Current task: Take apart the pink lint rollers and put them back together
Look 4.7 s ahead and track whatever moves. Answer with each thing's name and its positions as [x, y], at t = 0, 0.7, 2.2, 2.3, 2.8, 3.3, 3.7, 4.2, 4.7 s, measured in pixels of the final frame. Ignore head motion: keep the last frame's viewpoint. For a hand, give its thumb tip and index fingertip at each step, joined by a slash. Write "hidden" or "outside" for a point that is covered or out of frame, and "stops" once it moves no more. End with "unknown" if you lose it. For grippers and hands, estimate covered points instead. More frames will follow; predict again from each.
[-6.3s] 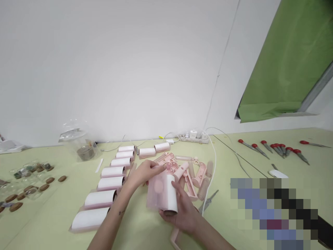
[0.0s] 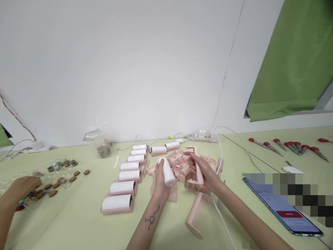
white lint roll: hidden [187, 185] [173, 189] [159, 185] [153, 176] [177, 178] [174, 192] [174, 204] [176, 204]
translucent pink roller cover: [171, 194] [171, 194] [171, 194] [171, 194] [171, 194] [171, 194] [179, 201] [175, 201] [180, 201]
pink roller frame: [198, 169] [196, 188] [182, 186] [168, 184] [159, 170] [181, 170] [175, 184] [175, 196] [176, 195]
right hand: [192, 154]/[183, 153] [191, 169]/[186, 169] [188, 187]/[183, 184] [183, 181]/[178, 177] [170, 185]/[162, 176] [183, 178]/[177, 172] [181, 191]/[175, 180] [182, 201]/[176, 194] [198, 158]/[200, 158]

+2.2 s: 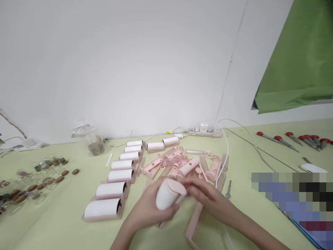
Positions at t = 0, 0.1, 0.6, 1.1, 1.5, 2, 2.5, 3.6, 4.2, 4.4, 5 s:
white lint roll: [167, 195] [149, 190] [143, 178] [173, 181] [168, 198] [169, 211] [172, 209] [174, 209] [175, 209] [175, 212] [175, 221]
translucent pink roller cover: [161, 203] [161, 203] [161, 203] [161, 203] [172, 216] [167, 215] [173, 215] [163, 221] [164, 219] [167, 222] [169, 233]
pink roller frame: [178, 191] [160, 189] [150, 171] [178, 171] [170, 187] [170, 200] [172, 198] [174, 199] [175, 199] [173, 202] [168, 214]
translucent pink roller handle: [203, 163] [203, 163] [203, 163] [203, 163] [203, 163] [203, 163] [204, 162] [175, 177] [174, 185] [177, 186] [176, 188]
left hand: [174, 203]/[173, 184] [161, 183]/[157, 171] [135, 168]/[144, 160] [152, 211]/[154, 185] [167, 215]/[155, 180] [165, 218]/[160, 191] [165, 212]/[164, 192] [167, 214]/[162, 189] [167, 216]/[162, 190] [167, 217]/[162, 190] [168, 222]/[158, 196]
right hand: [186, 193]/[180, 188] [180, 184]/[174, 178] [164, 190]/[155, 178] [179, 181]/[173, 173] [177, 197]/[170, 183] [179, 208]/[171, 199] [198, 154]/[201, 154] [173, 173]/[174, 168] [170, 190]/[172, 186] [169, 188]/[178, 186] [170, 188]/[178, 190]

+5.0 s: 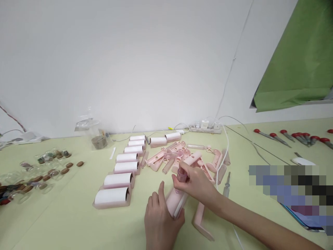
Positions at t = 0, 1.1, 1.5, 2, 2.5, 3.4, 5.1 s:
translucent pink roller cover: [184, 208] [181, 210] [181, 212] [179, 211] [179, 213] stops
pink roller frame: [174, 199] [181, 195] [182, 198] [181, 198] stops
translucent pink roller handle: [182, 176] [169, 177] [170, 179] [169, 180] [170, 180] [172, 180] [171, 183]
pink handle cap with loop: [209, 149] [209, 149] [206, 147] [204, 145] [202, 132] [172, 171] [171, 173]
left hand: [173, 207]/[164, 185] [184, 171]/[174, 185] [181, 172]/[172, 186] [182, 177]/[174, 189] [183, 174]/[174, 187] [184, 182]/[176, 183] [172, 181]/[176, 184]
right hand: [176, 176]/[184, 178] [197, 139]/[197, 139] [194, 144]/[190, 142] [202, 146]/[201, 144] [203, 135]/[198, 136] [169, 175]/[169, 175] [167, 184]/[162, 177]

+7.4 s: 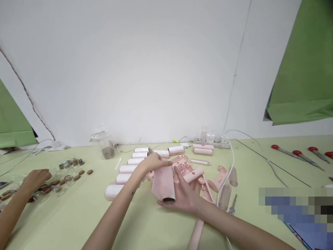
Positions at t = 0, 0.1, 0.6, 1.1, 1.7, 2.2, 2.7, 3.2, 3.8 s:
white lint roll: [168, 185] [170, 185] [174, 182] [180, 178] [173, 194] [175, 193] [166, 183] [173, 191] [154, 195]
translucent pink roller cover: [161, 183] [159, 181] [145, 200] [140, 199] stops
round pink end cap: hidden hidden [184, 192] [189, 193] [163, 179] [167, 183] [159, 187] [173, 171] [153, 175]
left hand: [173, 164]/[161, 166] [172, 162]/[159, 166] [140, 193]/[134, 184] [186, 198]/[191, 186] [159, 176]/[163, 169] [169, 189]/[170, 173] [162, 189]/[157, 174] [162, 183]/[162, 170] [157, 178]/[159, 184]
right hand: [168, 183]/[159, 177] [171, 177]/[161, 178] [172, 173]/[169, 177] [173, 170]/[178, 179] [168, 206]/[163, 190] [167, 203]/[164, 190] [169, 182]/[166, 170] [171, 223]/[166, 167] [186, 168]/[180, 169]

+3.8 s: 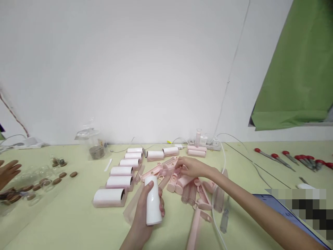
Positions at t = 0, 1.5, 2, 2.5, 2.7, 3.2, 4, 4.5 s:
white lint roll: [152, 201] [163, 210] [171, 220] [173, 226] [178, 224] [172, 218] [161, 202] [161, 217]
translucent pink roller cover: [133, 207] [133, 207] [133, 207] [133, 207] [133, 207] [133, 207] [170, 216] [166, 224]
pink roller frame: [185, 181] [175, 212] [182, 223] [186, 224] [190, 233] [181, 208] [163, 194] [165, 211]
left hand: [154, 181]/[156, 188] [179, 206]/[167, 182] outside/[174, 212] outside/[174, 217] outside/[183, 213] [184, 243]/[170, 197] [161, 226]/[155, 192] [160, 226]/[158, 199]
right hand: [182, 169]/[176, 171] [172, 188]/[163, 185] [181, 226]/[180, 224] [186, 228]/[182, 229] [191, 225]/[187, 225] [182, 227]/[172, 204] [156, 211]/[149, 193] [160, 227]/[151, 215]

